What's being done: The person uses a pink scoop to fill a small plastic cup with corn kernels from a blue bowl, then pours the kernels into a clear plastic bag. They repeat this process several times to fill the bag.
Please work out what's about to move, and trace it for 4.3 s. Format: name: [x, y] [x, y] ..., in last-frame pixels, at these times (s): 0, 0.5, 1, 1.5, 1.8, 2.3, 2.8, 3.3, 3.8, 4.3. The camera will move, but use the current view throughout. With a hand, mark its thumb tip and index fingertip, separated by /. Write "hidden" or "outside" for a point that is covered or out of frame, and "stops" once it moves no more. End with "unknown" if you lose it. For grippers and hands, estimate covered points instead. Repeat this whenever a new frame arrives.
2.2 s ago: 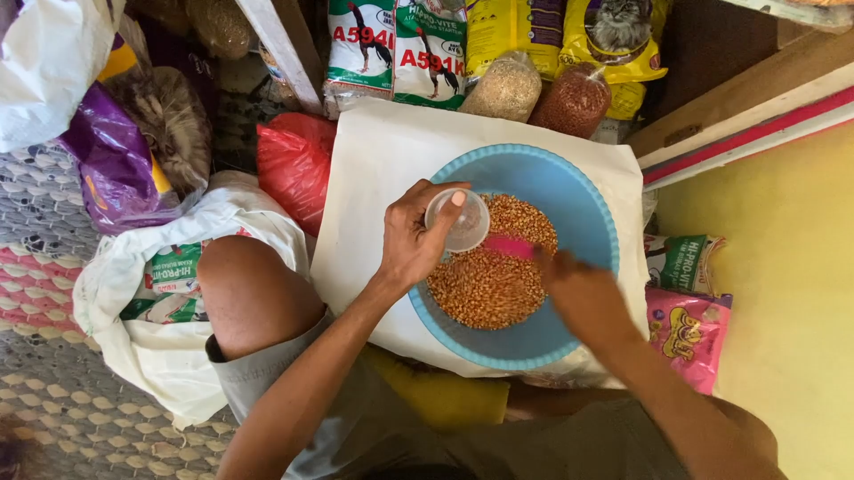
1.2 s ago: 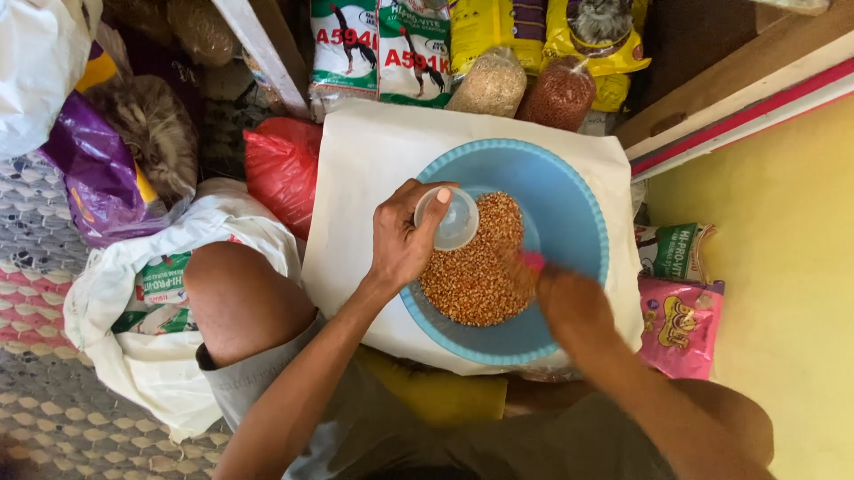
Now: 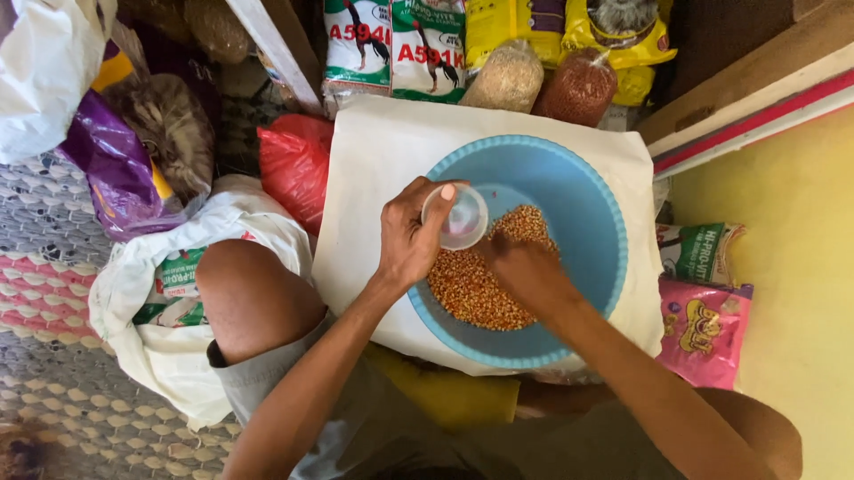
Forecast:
pink plastic scoop: [515, 253] [546, 236] [539, 253] [532, 278] [536, 279] [583, 261] [551, 255] [558, 245] [542, 234] [519, 277]
small clear plastic cup: [456, 217] [454, 220] [461, 231] [470, 224] [474, 220] [492, 236] [503, 259] [506, 256] [502, 252] [480, 223]
left hand: [449, 185]/[465, 199] [445, 189]/[469, 185] [444, 199]/[466, 203] [504, 244]/[488, 199] [493, 250]/[482, 198] [501, 273]/[498, 212] [511, 295]/[510, 225] [509, 296]/[514, 225] [505, 291]/[510, 221] [498, 253]/[488, 191]
right hand: [502, 254]/[488, 235] [579, 255]/[574, 250] [570, 263]/[565, 255] [555, 276]/[557, 286] [563, 279]/[554, 283] [624, 279]/[611, 266] [586, 273]/[578, 264] [594, 269]/[591, 249] [584, 257]/[579, 229] [541, 285]/[540, 287]

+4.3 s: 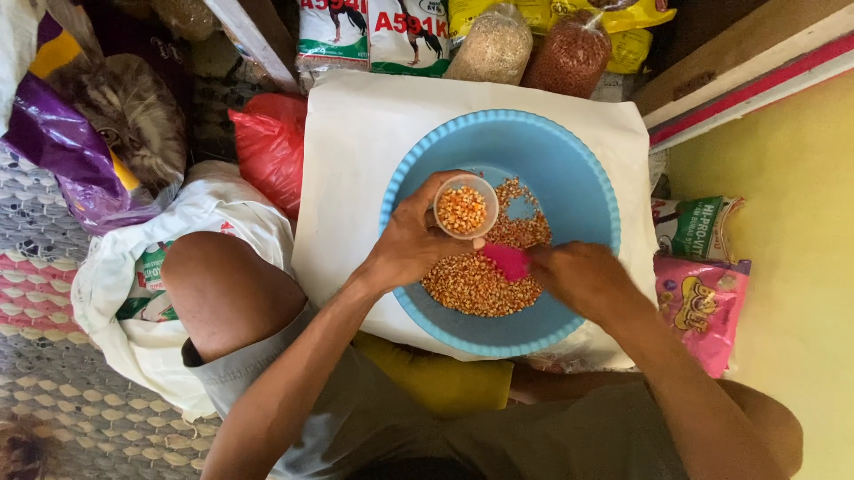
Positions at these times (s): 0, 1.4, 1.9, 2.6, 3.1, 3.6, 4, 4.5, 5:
pink plastic scoop: [512, 261] [545, 223] [544, 208] [525, 262] [572, 229] [557, 210] [549, 216] [559, 201] [527, 267]
small clear plastic cup: [466, 208] [495, 238] [494, 237] [471, 211] [486, 226] [496, 239] [496, 241] [491, 232] [474, 211]
left hand: [485, 239]/[474, 173] [498, 275]/[495, 203] [495, 279]/[497, 204] [494, 239]/[480, 176] [497, 267]/[497, 201] [494, 282]/[498, 209] [498, 282]/[498, 211] [499, 275]/[502, 203] [496, 240]/[481, 177]
right hand: [535, 269]/[535, 271] [582, 246]/[580, 224] [583, 231]/[583, 202] [551, 260]/[543, 262] [610, 249]/[607, 235] [592, 233]/[592, 214] [588, 240]/[585, 216] [596, 218]/[599, 196] [556, 267]/[542, 262]

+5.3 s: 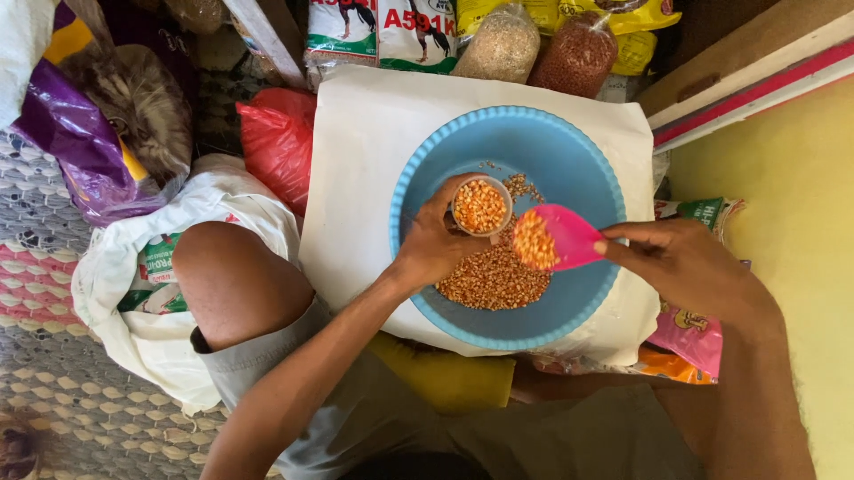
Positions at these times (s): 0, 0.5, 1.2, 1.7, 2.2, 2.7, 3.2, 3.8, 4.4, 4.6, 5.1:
pink plastic scoop: [568, 239] [563, 222] [551, 207] [520, 267] [575, 243] [560, 205] [546, 217] [516, 237] [549, 224] [547, 221] [566, 216]
small clear plastic cup: [480, 207] [498, 235] [500, 235] [493, 223] [486, 221] [494, 233] [492, 234] [482, 247] [491, 234] stops
left hand: [493, 245]/[484, 181] [508, 272]/[506, 206] [504, 273]/[503, 207] [512, 254]/[498, 194] [499, 258]/[490, 195] [499, 272]/[495, 205] [501, 272]/[494, 206] [504, 264]/[497, 206] stops
right hand: [606, 253]/[599, 244] [597, 242]/[598, 225] [587, 224]/[586, 202] [540, 272]/[539, 269] [615, 259]/[607, 250] [596, 227]/[595, 209] [583, 239]/[583, 213] [549, 257]/[549, 238] [584, 245]/[579, 230] [580, 246]/[573, 231] [590, 244]/[596, 237]

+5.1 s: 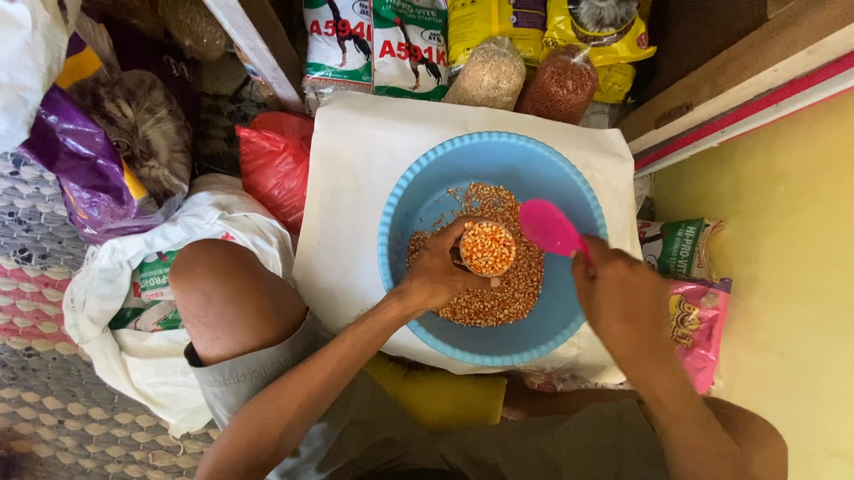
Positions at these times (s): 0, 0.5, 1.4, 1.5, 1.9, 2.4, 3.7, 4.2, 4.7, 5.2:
pink plastic scoop: [555, 231] [515, 247] [522, 255] [522, 256] [520, 281] stops
small clear plastic cup: [486, 249] [481, 257] [482, 249] [483, 253] [494, 266] [478, 287] stops
clear plastic bag: hidden hidden hidden hidden hidden hidden [534, 226] [465, 259] [437, 259] [444, 306]
left hand: [498, 279]/[490, 227] [500, 286]/[489, 229] [494, 284]/[487, 225] [494, 287]/[489, 227] [481, 301]/[488, 226] [464, 260]/[477, 212] [491, 263]/[484, 187] [425, 319]/[415, 321] [392, 348]/[374, 353] [395, 338]/[407, 343]
right hand: [578, 258]/[583, 251] [554, 266]/[549, 271] [533, 281]/[537, 264] [529, 275]/[530, 230] [494, 292]/[493, 228] [488, 309]/[489, 263] [531, 297]/[536, 286] [466, 351]/[481, 347] [475, 343]/[476, 327] [485, 352]/[486, 350]

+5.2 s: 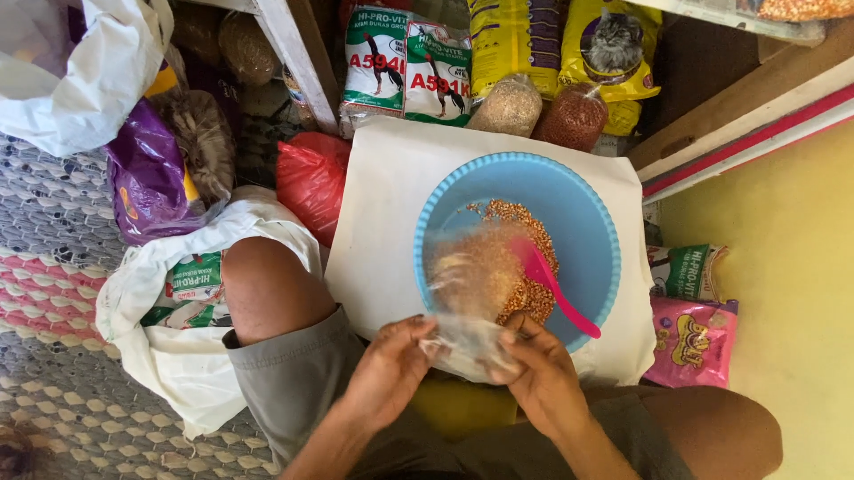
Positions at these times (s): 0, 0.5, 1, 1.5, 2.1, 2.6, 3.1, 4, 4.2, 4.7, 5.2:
small clear plastic cup: [504, 289] [504, 289] [504, 289] [504, 289] [498, 295] [528, 262] [528, 260] [528, 253] stops
clear plastic bag: [471, 300] [488, 280] [498, 234] [497, 228] [499, 223] [498, 223] [494, 225] [492, 229] stops
left hand: [426, 327]/[437, 332] [463, 305]/[462, 289] [486, 236]/[479, 245] [483, 211]/[491, 200] [483, 211]/[489, 197] [493, 229]/[499, 209] [499, 240]/[513, 221] [492, 234]/[497, 226] stops
right hand: [508, 343]/[509, 342] [530, 303]/[535, 295] [528, 224]/[531, 233] [535, 235]/[535, 230] [494, 324]/[496, 274] [503, 293]/[529, 235] [507, 283]/[531, 220] stops

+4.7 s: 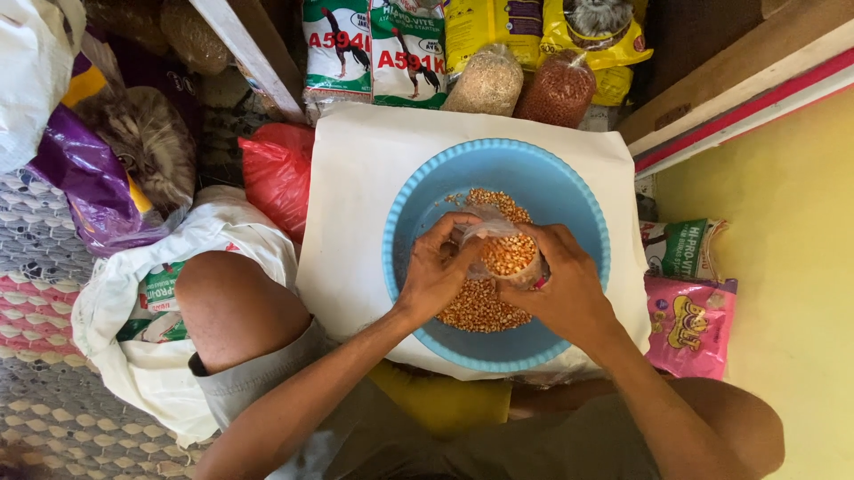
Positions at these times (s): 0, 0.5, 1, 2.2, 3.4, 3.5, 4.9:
small clear plastic cup: [512, 257] [513, 254] [513, 254] [511, 251] [503, 249] [502, 250] [502, 242]
right hand: [493, 279]/[516, 221] [493, 282]/[517, 224] [495, 278]/[516, 219] [486, 278]/[516, 216] [485, 276]/[509, 217] [488, 272]/[513, 214] [485, 260]/[512, 208]

